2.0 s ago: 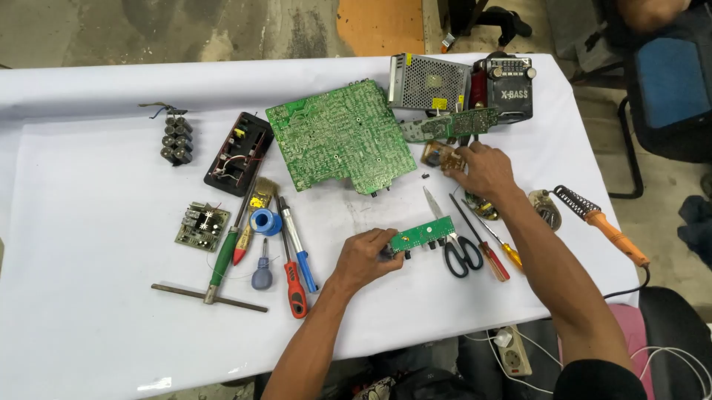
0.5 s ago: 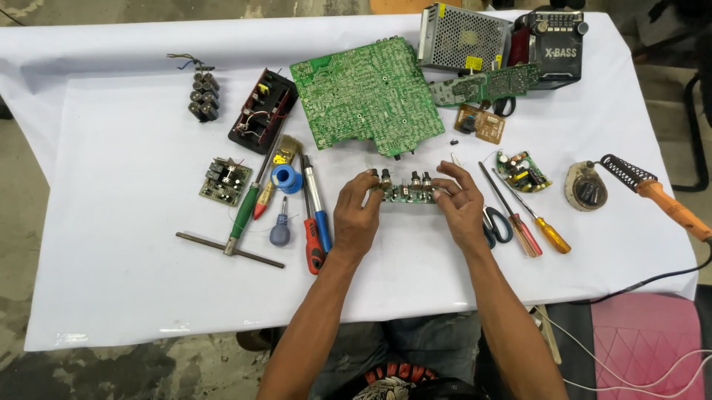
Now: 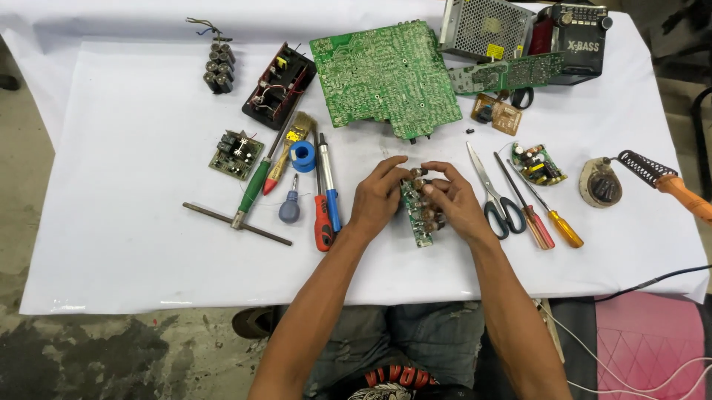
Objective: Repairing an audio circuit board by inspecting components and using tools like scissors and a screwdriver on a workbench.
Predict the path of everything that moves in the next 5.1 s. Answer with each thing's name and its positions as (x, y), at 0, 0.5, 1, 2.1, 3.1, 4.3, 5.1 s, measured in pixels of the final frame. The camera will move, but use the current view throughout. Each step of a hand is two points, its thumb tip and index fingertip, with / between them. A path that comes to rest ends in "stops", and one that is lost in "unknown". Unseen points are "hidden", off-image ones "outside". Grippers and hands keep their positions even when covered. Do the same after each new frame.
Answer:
narrow green audio circuit board with knobs: (418, 209) (428, 167) (420, 166) (418, 171) (409, 175) (416, 177) (426, 168)
left hand: (395, 182)/(411, 176) (416, 186)/(406, 151) (406, 191)/(410, 170) (401, 191)/(398, 169) (404, 191)/(401, 173) (409, 193)/(405, 174) (410, 189)/(406, 170)
right hand: (426, 187)/(421, 165) (452, 167)/(467, 160) (445, 176)/(452, 169) (446, 182)/(450, 187) (420, 188)/(416, 164) (422, 189)/(423, 165) (459, 183)/(455, 168)

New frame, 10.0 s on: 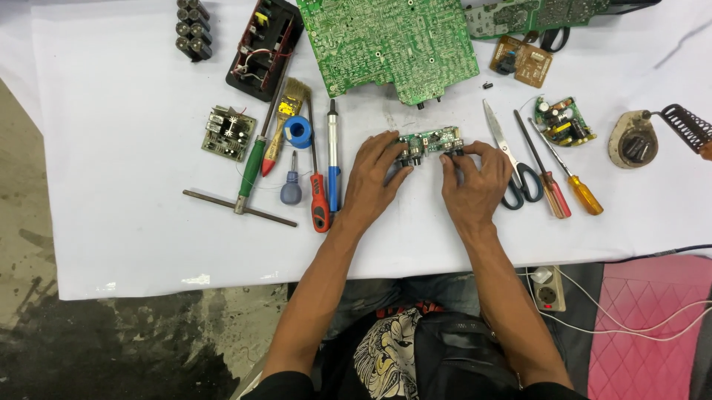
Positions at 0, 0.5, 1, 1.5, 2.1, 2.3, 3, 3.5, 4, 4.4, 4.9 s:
left hand: (411, 167)/(406, 144) (403, 169)/(406, 144) (404, 168)/(407, 145) (406, 169)/(408, 146) (409, 170)/(408, 149) (413, 165)/(400, 167) (410, 162)/(400, 166) (409, 163)/(399, 166) (409, 158)/(396, 161) (415, 164)/(396, 136) (422, 165)/(405, 140)
right hand: (445, 155)/(455, 162) (416, 163)/(425, 166) (418, 163)/(427, 164) (419, 163)/(428, 158) (424, 160)/(426, 161) (425, 162)/(425, 163) (421, 161)/(421, 162) (418, 162)/(422, 163) (557, 182)/(563, 173) (524, 196)/(540, 180) (504, 196)/(531, 177)

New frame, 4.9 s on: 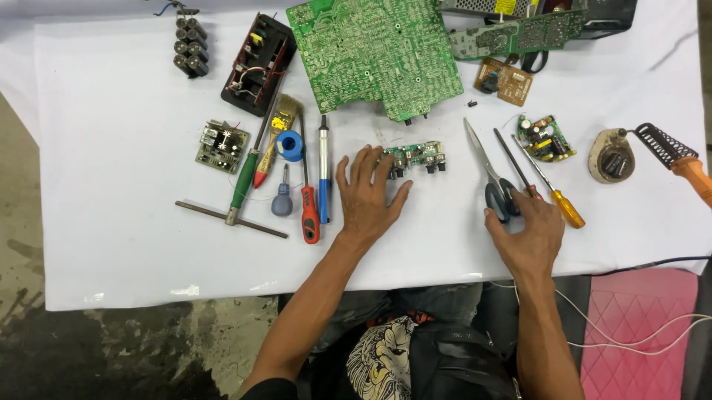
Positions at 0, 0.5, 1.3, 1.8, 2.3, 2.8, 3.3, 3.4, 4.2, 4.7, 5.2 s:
black-handled scissors: (492, 176) (540, 231) (527, 170) (517, 180) (504, 180) (473, 176) (467, 179) (467, 179) (440, 194) (469, 182) (474, 181)
stubby blue-grey screwdriver: (283, 200) (283, 200) (281, 192) (281, 211) (331, 180) (376, 155) (354, 150) (344, 147) (413, 173) (449, 154) (453, 150)
screwdriver with red and black handle: (309, 202) (309, 202) (309, 202) (309, 202) (309, 202) (309, 202) (313, 201) (305, 205) (310, 200) (319, 159) (278, 190)
blue and silver desoldering pump: (324, 169) (324, 169) (324, 169) (324, 169) (324, 169) (324, 169) (338, 136) (334, 130) (332, 169) (325, 158) (293, 156)
blue solder spool: (289, 144) (289, 144) (289, 144) (289, 144) (289, 144) (289, 144) (289, 144) (289, 144) (289, 144) (289, 144) (273, 146)
left hand: (409, 181)/(392, 157) (512, 211)/(496, 212) (297, 200)/(290, 200) (286, 215)/(264, 211) (352, 192)/(326, 168) (392, 166)/(379, 139) (374, 156)/(357, 132) (362, 154)/(345, 131) (423, 192)/(406, 157) (330, 173)/(313, 169) (299, 169)/(280, 174)
right hand: (488, 210)/(513, 193) (591, 260)/(596, 215) (508, 159)/(508, 158) (501, 169)/(492, 163) (493, 167)/(475, 162) (463, 165)/(444, 163) (459, 167)/(442, 166) (460, 167)/(442, 163) (424, 183)/(426, 168) (452, 169)/(451, 155) (458, 166)/(454, 153)

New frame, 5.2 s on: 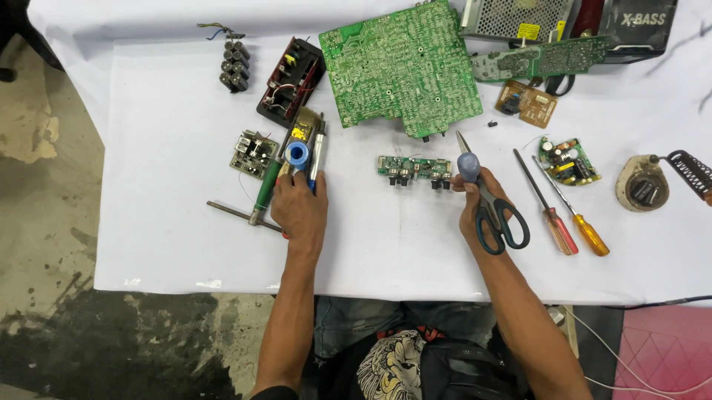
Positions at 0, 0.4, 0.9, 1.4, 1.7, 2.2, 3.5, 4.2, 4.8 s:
black-handled scissors: (486, 198) (484, 196) (485, 195) (463, 203) (489, 200) (489, 199) (482, 187) (500, 180) (489, 187)
stubby blue-grey screwdriver: (468, 167) (463, 166) (466, 165) (422, 179) (384, 167) (391, 169) stops
left hand: (319, 177)/(302, 180) (383, 187)/(364, 172) (411, 193)/(409, 167) (432, 193)/(424, 165) (398, 178)/(387, 155) (401, 178)/(390, 154) (401, 174)/(391, 147) (402, 178)/(392, 153) (404, 177)/(396, 152)
right hand: (467, 181)/(465, 169) (464, 179)/(464, 165) (466, 177)/(463, 166) (444, 191)/(444, 170) (474, 184)/(464, 163) (475, 183)/(458, 172) (451, 171)/(452, 165) (471, 167)/(465, 166) (457, 173)/(450, 170)

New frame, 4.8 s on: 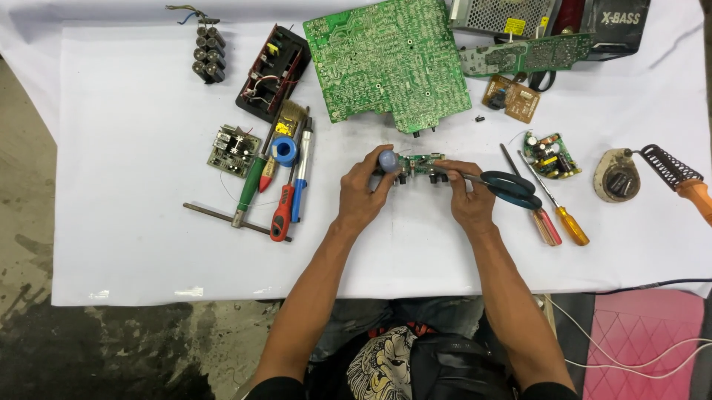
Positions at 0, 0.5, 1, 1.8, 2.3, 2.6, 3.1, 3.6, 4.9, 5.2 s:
black-handled scissors: (484, 181) (485, 161) (484, 158) (507, 165) (490, 174) (488, 174) (485, 175) (486, 179) (502, 173) (484, 178)
right hand: (452, 168)/(444, 165) (449, 154)/(443, 156) (453, 153)/(447, 156) (477, 155)/(466, 156) (460, 164)/(454, 164) (457, 163)/(454, 162) (455, 166)/(452, 163) (456, 166)/(456, 163) (473, 159)/(467, 159) (455, 166)/(452, 164)

